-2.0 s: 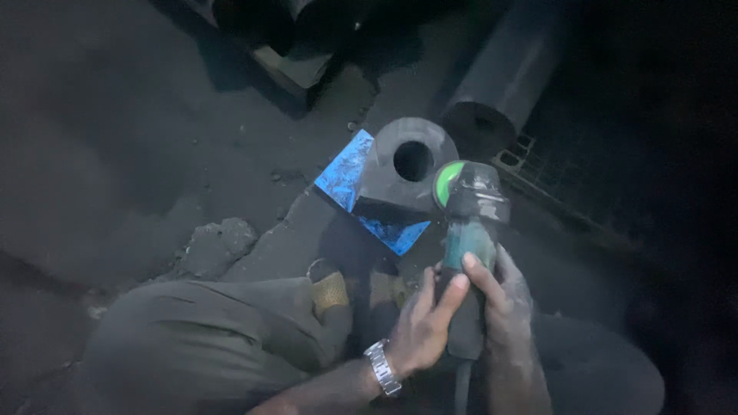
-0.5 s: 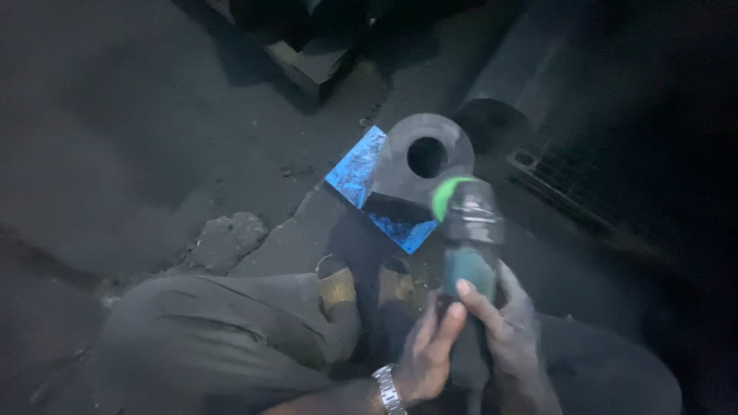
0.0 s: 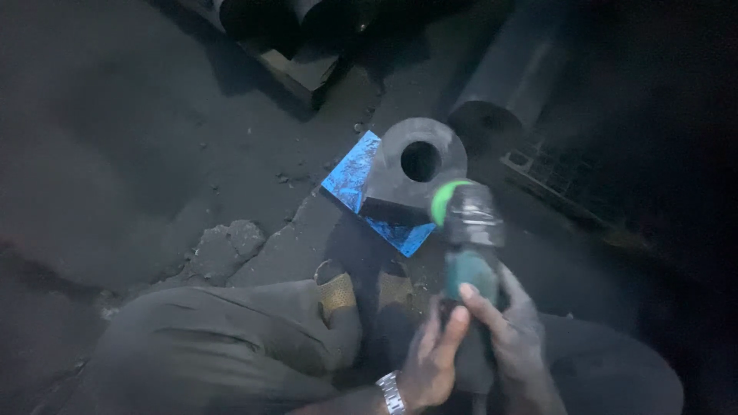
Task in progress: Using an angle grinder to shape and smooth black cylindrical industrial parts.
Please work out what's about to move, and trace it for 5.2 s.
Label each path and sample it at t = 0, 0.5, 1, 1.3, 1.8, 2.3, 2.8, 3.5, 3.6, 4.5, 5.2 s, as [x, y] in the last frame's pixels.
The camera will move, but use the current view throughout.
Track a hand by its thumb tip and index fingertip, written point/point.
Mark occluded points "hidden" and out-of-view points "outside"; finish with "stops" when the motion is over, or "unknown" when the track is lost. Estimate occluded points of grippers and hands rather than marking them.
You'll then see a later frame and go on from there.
teal angle grinder with green disc: [472, 261] [485, 267] [503, 274] [481, 266] [479, 257] [478, 253] [544, 262] [488, 279] [479, 276] [461, 285] [444, 284]
black D-shaped block with bore hole: [413, 172] [413, 172] [413, 172] [413, 172] [413, 172] [413, 172] [413, 172] [408, 192] [407, 189] [400, 203] [400, 203]
left hand: [457, 308]/[466, 291] [464, 315]/[460, 294] [484, 343]/[480, 316] [471, 318]/[465, 297] [460, 306]/[462, 283] [467, 304]/[463, 285] [484, 288]/[455, 248] [395, 239]/[412, 190] [396, 235]/[407, 187] [447, 343]/[454, 313] [444, 349]/[450, 331]
right hand: [465, 288]/[469, 265] [475, 292]/[478, 270] [499, 297]/[498, 285] [481, 293]/[480, 271] [470, 285]/[472, 261] [476, 277]/[476, 258] [539, 281]/[529, 264] [492, 302]/[479, 276] [483, 303]/[472, 278] [454, 311]/[458, 279] [442, 317]/[455, 281]

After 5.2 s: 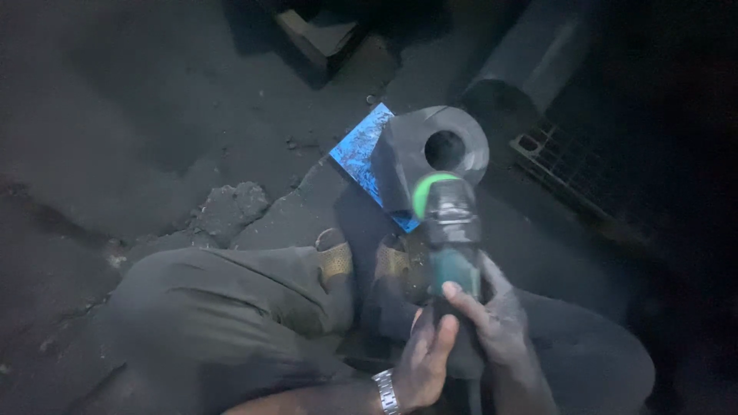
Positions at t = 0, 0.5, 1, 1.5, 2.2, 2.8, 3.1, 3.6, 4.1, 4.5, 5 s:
teal angle grinder with green disc: [453, 257] [473, 254] [472, 257] [448, 252] [472, 269] [448, 249] [490, 255] [484, 245] [478, 252] [479, 253] [469, 263]
left hand: [450, 319]/[453, 304] [456, 313]/[466, 298] [460, 316]/[467, 298] [446, 312]/[457, 300] [449, 326]/[446, 296] [448, 310]/[460, 298] [471, 329]/[478, 303] [465, 299]/[471, 291] [464, 313]/[471, 302] [467, 315]/[471, 296] [466, 331]/[476, 316]
right hand: [450, 288]/[463, 256] [459, 281]/[469, 251] [462, 280]/[471, 255] [447, 278]/[458, 250] [462, 287]/[466, 265] [450, 273]/[459, 246] [481, 274]/[484, 255] [479, 266]/[479, 245] [474, 274]/[478, 252] [472, 279]/[477, 252] [467, 289]/[476, 262]

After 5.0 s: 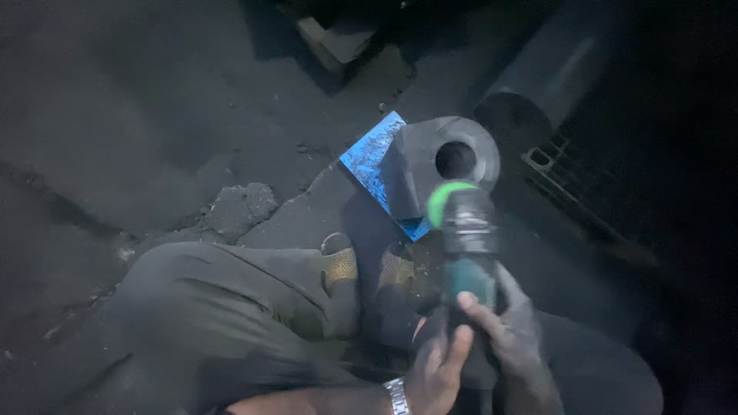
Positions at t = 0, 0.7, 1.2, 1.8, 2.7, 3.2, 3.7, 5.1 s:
teal angle grinder with green disc: [470, 267] [579, 268] [521, 265] [465, 256] [449, 254] [465, 257] [472, 259] [481, 206]
left hand: [466, 334]/[476, 320] [449, 215]/[452, 176] [411, 216]/[440, 192] [471, 319]/[474, 311] [452, 312]/[459, 307] [459, 317]/[463, 300] [462, 314]/[469, 308] [477, 264]/[487, 253]
right hand: [469, 292]/[477, 267] [580, 287]/[563, 263] [512, 287]/[514, 264] [458, 285]/[470, 250] [446, 277]/[458, 252] [459, 277]/[468, 256] [466, 279]/[473, 264] [465, 233]/[480, 208]

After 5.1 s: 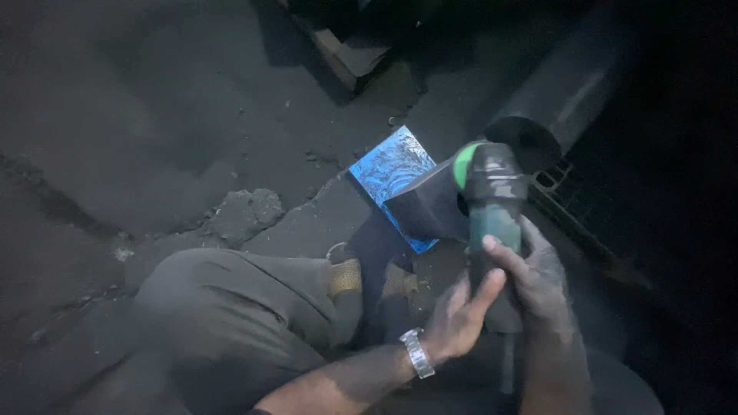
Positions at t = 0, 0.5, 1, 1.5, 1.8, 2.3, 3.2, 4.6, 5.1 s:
teal angle grinder with green disc: [495, 219] [482, 234] [474, 249] [497, 288] [468, 277] [476, 290] [468, 278] [505, 295] [489, 296]
left hand: [490, 278]/[496, 266] [495, 294]/[495, 281] [492, 307]/[486, 303] [491, 351]/[492, 327] [472, 343]/[470, 318] [477, 355]/[470, 318] [461, 340]/[462, 318] [505, 348]/[502, 335] [494, 351]/[488, 335]
right hand: [479, 245]/[491, 220] [477, 255]/[498, 230] [471, 274]/[486, 238] [492, 308]/[497, 292] [467, 305]/[475, 280] [473, 317]/[479, 290] [465, 304]/[470, 279] [500, 308]/[503, 292] [477, 313]/[489, 293]

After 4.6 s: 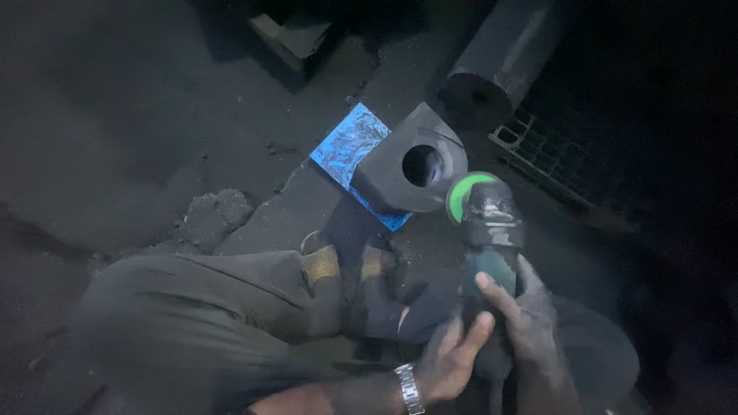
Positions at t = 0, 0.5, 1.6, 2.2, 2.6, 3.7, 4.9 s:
teal angle grinder with green disc: [489, 262] [473, 265] [479, 269] [460, 274] [446, 261] [562, 261] [450, 262]
left hand: [489, 317]/[492, 303] [480, 321]/[479, 304] [478, 322]/[466, 298] [464, 336]/[459, 306] [462, 322]/[456, 292] [463, 214]/[434, 172] [436, 304]/[448, 298]
right hand: [483, 277]/[489, 259] [461, 284]/[475, 262] [466, 285]/[475, 269] [456, 290]/[462, 266] [446, 279]/[451, 255] [566, 268]/[552, 260] [431, 281]/[441, 257]

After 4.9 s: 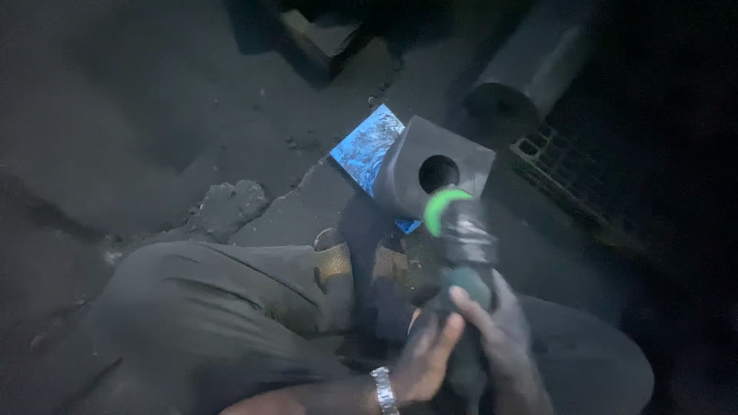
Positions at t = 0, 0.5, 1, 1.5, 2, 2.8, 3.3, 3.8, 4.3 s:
teal angle grinder with green disc: [467, 276] [459, 257] [450, 243] [443, 222] [443, 233] [505, 273] [548, 287] [517, 289] [499, 276]
left hand: [452, 317]/[462, 312] [442, 298]/[461, 294] [435, 286]/[454, 290] [427, 269]/[444, 263] [427, 277]/[450, 276] [490, 309]/[487, 311] [435, 221]/[430, 182] [385, 203]/[420, 179] [477, 308]/[478, 302]
right hand: [450, 293]/[458, 271] [443, 272]/[453, 255] [435, 261]/[453, 243] [430, 244]/[441, 227] [432, 251]/[439, 238] [493, 287]/[500, 280] [549, 297]/[533, 284] [518, 298]/[503, 278] [494, 283]/[493, 267]

